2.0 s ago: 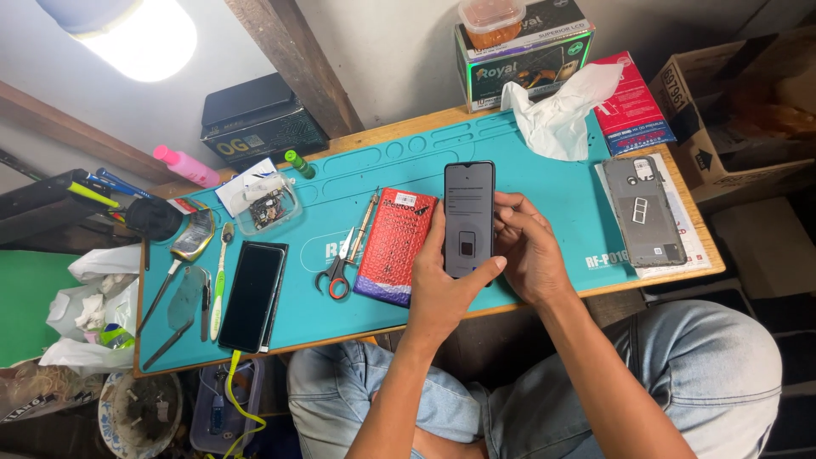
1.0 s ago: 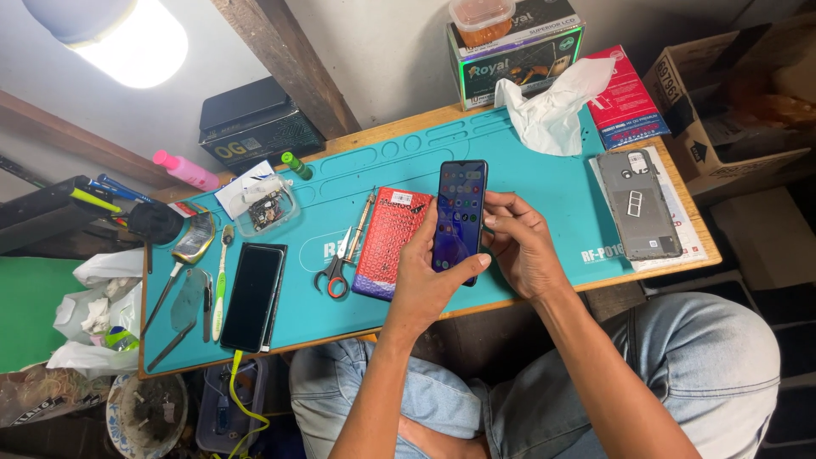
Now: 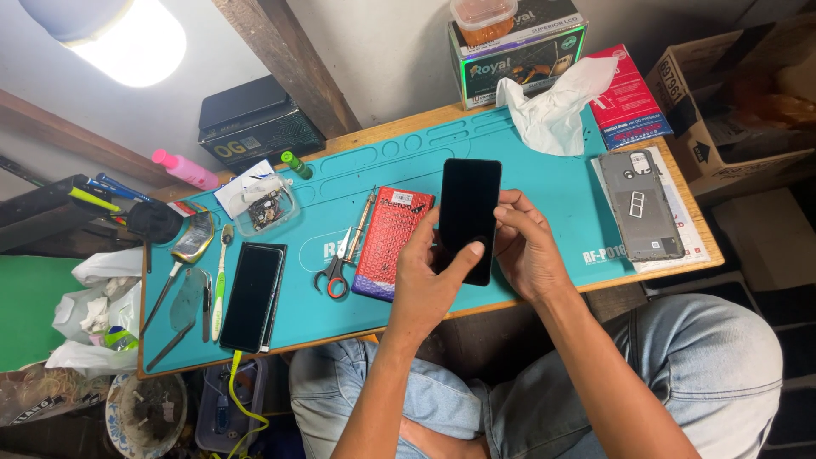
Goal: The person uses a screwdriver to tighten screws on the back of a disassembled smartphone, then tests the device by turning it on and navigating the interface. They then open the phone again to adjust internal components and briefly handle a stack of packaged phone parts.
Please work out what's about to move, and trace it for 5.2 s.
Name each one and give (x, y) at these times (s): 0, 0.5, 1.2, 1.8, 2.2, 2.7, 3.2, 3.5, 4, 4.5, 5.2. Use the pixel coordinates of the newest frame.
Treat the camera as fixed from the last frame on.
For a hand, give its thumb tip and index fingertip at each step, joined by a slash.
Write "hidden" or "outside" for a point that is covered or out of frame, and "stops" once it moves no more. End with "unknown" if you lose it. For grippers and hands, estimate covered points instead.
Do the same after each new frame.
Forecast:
smartphone with back cover removed: (468, 219) (499, 225) (497, 247) (494, 249) (486, 254) (456, 262) (448, 261) (445, 259) (445, 261) (459, 263) (463, 273)
left hand: (481, 250)/(453, 200) (514, 261)/(507, 224) (496, 222)/(499, 217) (488, 231)/(491, 224) (463, 243)/(427, 210) (442, 271)/(432, 245) (445, 262)/(438, 245) (447, 268)/(445, 247) (459, 274)/(444, 255) (462, 269)/(454, 237) (464, 274)/(456, 244)
right hand: (498, 214)/(497, 197) (530, 196)/(481, 177) (527, 196)/(480, 227) (518, 196)/(475, 233) (510, 191)/(470, 214) (469, 273)/(468, 219) (464, 279)/(455, 233) (464, 280)/(453, 236) (465, 277)/(450, 249) (471, 263)/(467, 217) (479, 246)/(472, 219)

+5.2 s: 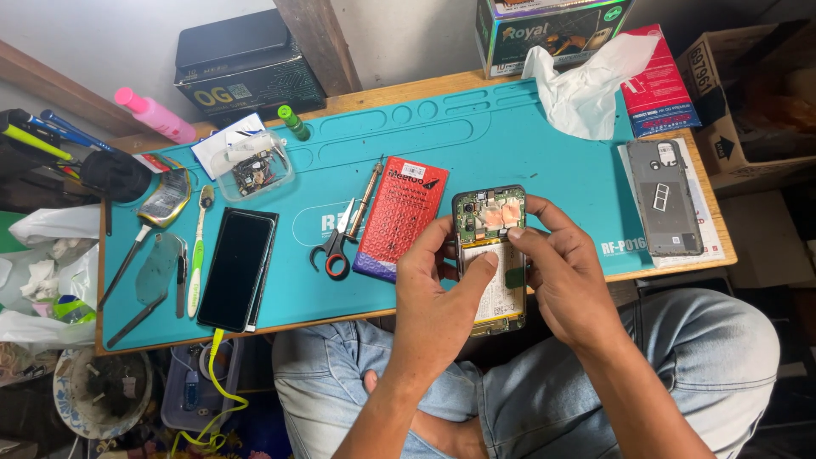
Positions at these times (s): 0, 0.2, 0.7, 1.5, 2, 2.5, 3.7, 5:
smartphone with back cover removed: (491, 259) (491, 259) (478, 251) (479, 263) (467, 264) (475, 281) (476, 281) (485, 245)
left hand: (495, 260)/(486, 226) (496, 261)/(486, 225) (480, 244)/(479, 229) (471, 253)/(434, 192) (483, 272)/(465, 218) (473, 250)/(466, 220) (479, 252)/(469, 221) (468, 297)/(466, 280)
right hand: (511, 230)/(500, 199) (511, 229)/(501, 200) (498, 262)/(493, 201) (503, 272)/(490, 210) (497, 287)/(481, 231) (507, 256)/(487, 231) (490, 275)/(486, 225) (496, 273)/(508, 181)

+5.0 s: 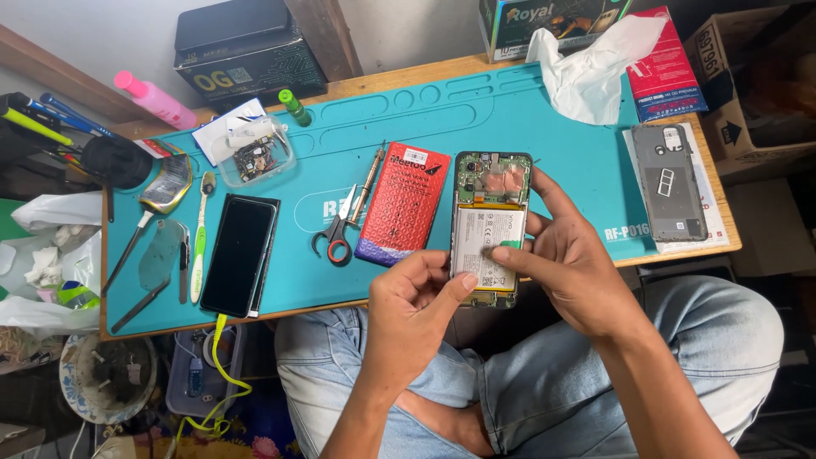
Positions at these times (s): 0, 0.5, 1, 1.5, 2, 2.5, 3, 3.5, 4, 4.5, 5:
smartphone with back cover removed: (488, 231) (472, 253) (466, 261) (458, 261) (460, 263) (458, 263) (456, 263) (460, 263) (470, 245) stops
left hand: (470, 284)/(468, 267) (453, 244)/(450, 230) (468, 249)/(456, 215) (471, 246)/(460, 219) (467, 251)/(455, 211) (468, 252)/(451, 209) (467, 251)/(452, 213) (462, 253)/(443, 195) (469, 249)/(463, 231) (472, 249)/(470, 233) (472, 251)/(471, 235)
right hand: (499, 260)/(512, 165) (489, 285)/(492, 189) (483, 294)/(482, 195) (476, 296)/(474, 199) (479, 297)/(474, 201) (477, 297)/(478, 203) (475, 297)/(475, 204) (477, 293)/(478, 202) (484, 284)/(488, 197) stops

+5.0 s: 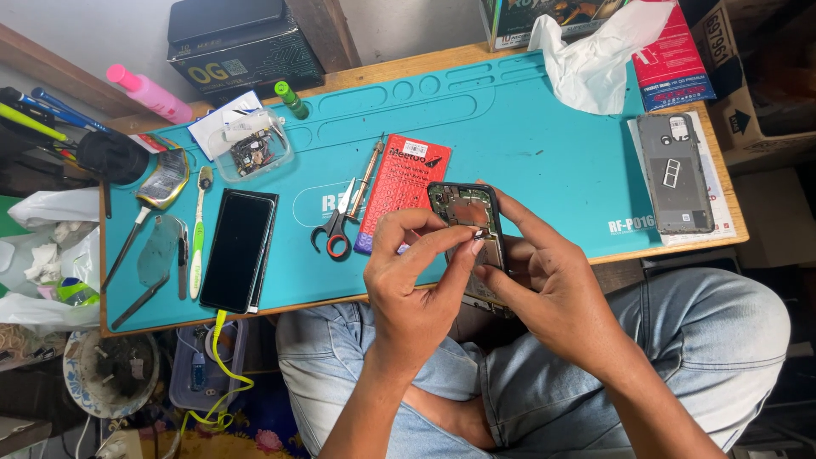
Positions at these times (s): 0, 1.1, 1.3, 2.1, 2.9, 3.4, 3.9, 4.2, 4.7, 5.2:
smartphone with back cover removed: (471, 244) (477, 282) (479, 280) (481, 273) (481, 271) (461, 268) (459, 266) (496, 225) (495, 208) (451, 204)
red Meetoo bubble-wrap packet: (403, 190) (403, 190) (403, 190) (403, 190) (403, 190) (403, 190) (403, 190) (402, 189) (422, 205) (410, 204)
left hand: (475, 246)/(474, 231) (476, 234)/(457, 235) (476, 229)/(455, 233) (477, 223)/(459, 230) (476, 224)/(459, 226) (457, 223)/(453, 211) (435, 211)/(451, 205) (404, 215)/(397, 194) (433, 243)/(404, 204) (399, 231)/(401, 207)
right hand: (485, 280)/(491, 191) (495, 269)/(476, 212) (500, 258)/(475, 212) (497, 243)/(472, 209) (494, 242)/(474, 211) (475, 277)/(473, 212) (475, 275)/(475, 208) (509, 229)/(518, 179) (499, 199)/(506, 177) (455, 200)/(469, 171)

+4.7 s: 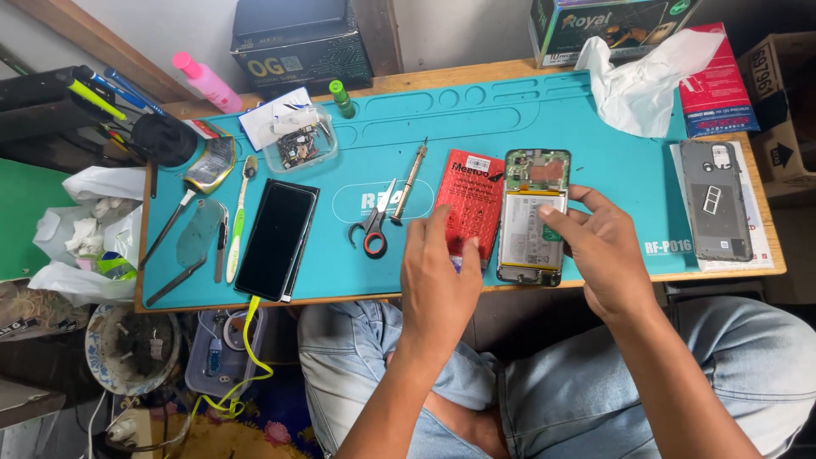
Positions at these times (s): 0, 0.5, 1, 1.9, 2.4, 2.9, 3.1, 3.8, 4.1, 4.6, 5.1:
smartphone with back cover removed: (533, 217) (490, 210) (489, 216) (499, 205) stops
red Meetoo bubble-wrap packet: (468, 207) (453, 206) (447, 196) (547, 212) stops
left hand: (473, 245)/(448, 206) (442, 231)/(445, 208) (449, 212)/(452, 193) (470, 213)/(462, 182) (454, 213)/(446, 186) (521, 212)/(522, 202) (557, 201)/(555, 192) (552, 198)/(546, 191) (579, 203)/(573, 196) (608, 205)/(602, 200) (735, 259)/(756, 227)
right hand: (542, 207)/(549, 187) (497, 206)/(511, 179) (505, 204)/(513, 179) (524, 215)/(536, 166) (574, 192)/(569, 168) outside outside outside outside outside outside

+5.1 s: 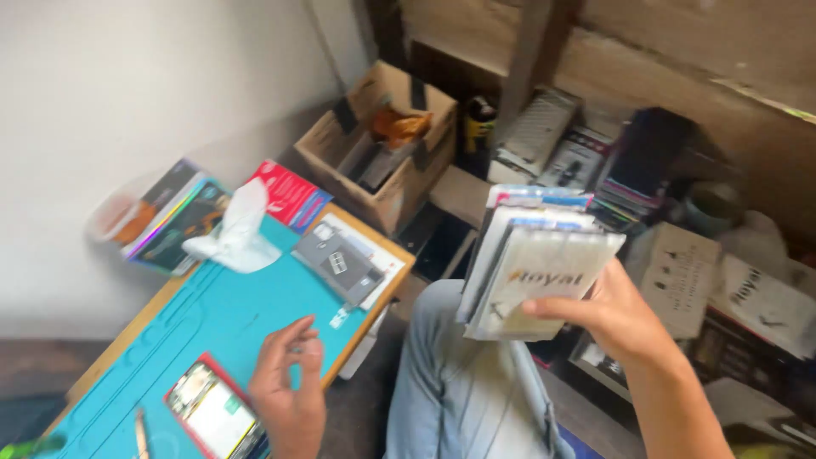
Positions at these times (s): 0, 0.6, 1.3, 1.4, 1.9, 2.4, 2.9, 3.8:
stack of packaged phone parts: (535, 268) (266, 416) stops
left hand: (319, 352)/(314, 323) (286, 455)/(185, 414) outside/(190, 416) outside/(190, 417) outside/(188, 418) outside/(183, 421) outside/(197, 414) outside/(200, 412)
right hand: (537, 312)/(530, 257) (286, 440)/(251, 372) (307, 439)/(261, 370) (306, 440)/(260, 373) (300, 436)/(258, 374) (296, 426)/(256, 386) (299, 431)/(255, 387) (297, 435)/(256, 379)

